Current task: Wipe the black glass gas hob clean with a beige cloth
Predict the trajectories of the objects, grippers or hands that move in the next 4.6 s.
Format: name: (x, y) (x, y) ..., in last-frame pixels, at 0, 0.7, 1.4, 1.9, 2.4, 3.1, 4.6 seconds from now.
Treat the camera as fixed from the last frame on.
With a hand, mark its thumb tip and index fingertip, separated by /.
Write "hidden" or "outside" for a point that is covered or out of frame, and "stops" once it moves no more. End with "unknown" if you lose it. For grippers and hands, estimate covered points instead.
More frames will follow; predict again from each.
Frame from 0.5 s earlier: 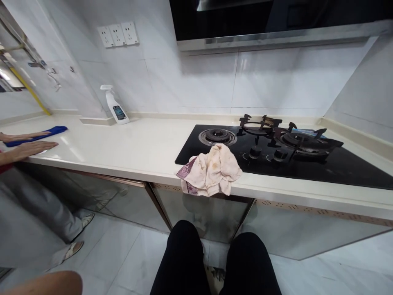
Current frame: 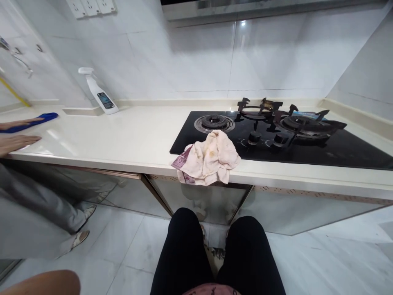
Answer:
beige cloth with purple band: (208, 159) (196, 164) hidden hidden (304, 166) (230, 128) (197, 150)

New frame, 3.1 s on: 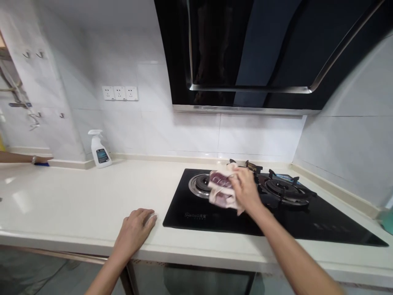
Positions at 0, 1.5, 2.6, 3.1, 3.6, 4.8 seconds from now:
beige cloth with purple band: (225, 189) (192, 213) (257, 236) (297, 235) (349, 234) (287, 210)
right hand: (231, 177)/(228, 178) (189, 223)/(187, 212) (261, 238)/(259, 228) unknown

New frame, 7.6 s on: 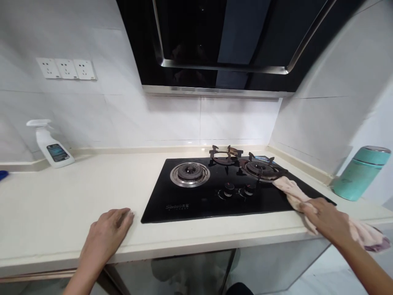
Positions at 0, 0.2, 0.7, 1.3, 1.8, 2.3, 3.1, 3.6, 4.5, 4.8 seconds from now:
beige cloth with purple band: (322, 215) (284, 220) (165, 239) (185, 208) (152, 219) (157, 224) (157, 221) (157, 221) (152, 224) (154, 222)
left hand: (131, 215)/(130, 214) (132, 216)/(132, 212) (122, 217)/(128, 214) (121, 218)/(127, 212) (123, 215)/(126, 211) (129, 214)/(129, 207) (133, 221)/(135, 212) (135, 220)/(136, 213) (62, 283)/(47, 274) (77, 269)/(57, 266)
right hand: (304, 205)/(302, 208) (257, 211)/(259, 214) (147, 228)/(152, 233) (195, 210)/(192, 202) (153, 252)/(145, 230) (178, 219)/(175, 209) (171, 231)/(166, 210) (171, 231)/(166, 212) (167, 232)/(165, 213) (171, 228)/(171, 207)

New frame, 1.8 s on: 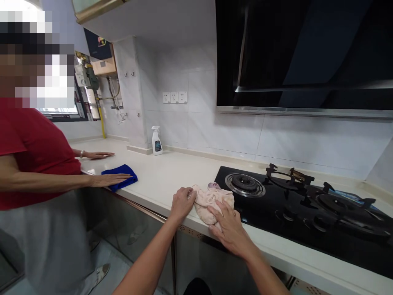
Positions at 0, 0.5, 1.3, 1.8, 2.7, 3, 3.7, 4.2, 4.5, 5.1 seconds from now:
beige cloth with purple band: (212, 204) (215, 210) (215, 208) (215, 208) (212, 208) (212, 208) (210, 213) (207, 287) (219, 291) outside
left hand: (194, 193)/(194, 192) (198, 194)/(196, 190) (198, 201)/(199, 195) (200, 200)/(200, 196) (160, 218)/(154, 210) (168, 215)/(159, 207) (210, 203)/(208, 203) (202, 260)/(195, 267) (210, 254)/(204, 260) (192, 220)/(190, 222)
right hand: (213, 228)/(208, 210) (234, 213)/(231, 205) (226, 221)/(223, 203) (226, 220)/(223, 204) (223, 220)/(222, 205) (226, 218)/(227, 203) (223, 221)/(225, 207) (231, 279)/(223, 271) (247, 284)/(241, 270) (290, 288)/(280, 283)

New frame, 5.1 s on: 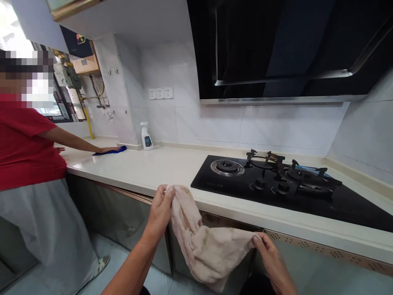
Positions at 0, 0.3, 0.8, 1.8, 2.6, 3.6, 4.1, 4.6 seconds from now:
beige cloth with purple band: (206, 244) (213, 238) (191, 228) (210, 249) (216, 217) (212, 196) (215, 190) hidden
left hand: (174, 188)/(174, 193) (173, 179)/(171, 181) (189, 187)/(189, 187) (177, 206)/(177, 209) (162, 176)/(160, 176) (171, 184)/(172, 184) (177, 178)/(176, 177) unknown
right hand: (254, 234)/(249, 235) (271, 241)/(250, 253) (195, 248)/(186, 258) (245, 204)/(241, 200) (255, 169)/(272, 177) (242, 192)/(249, 198) (263, 190)/(261, 187) (271, 202)/(268, 204)

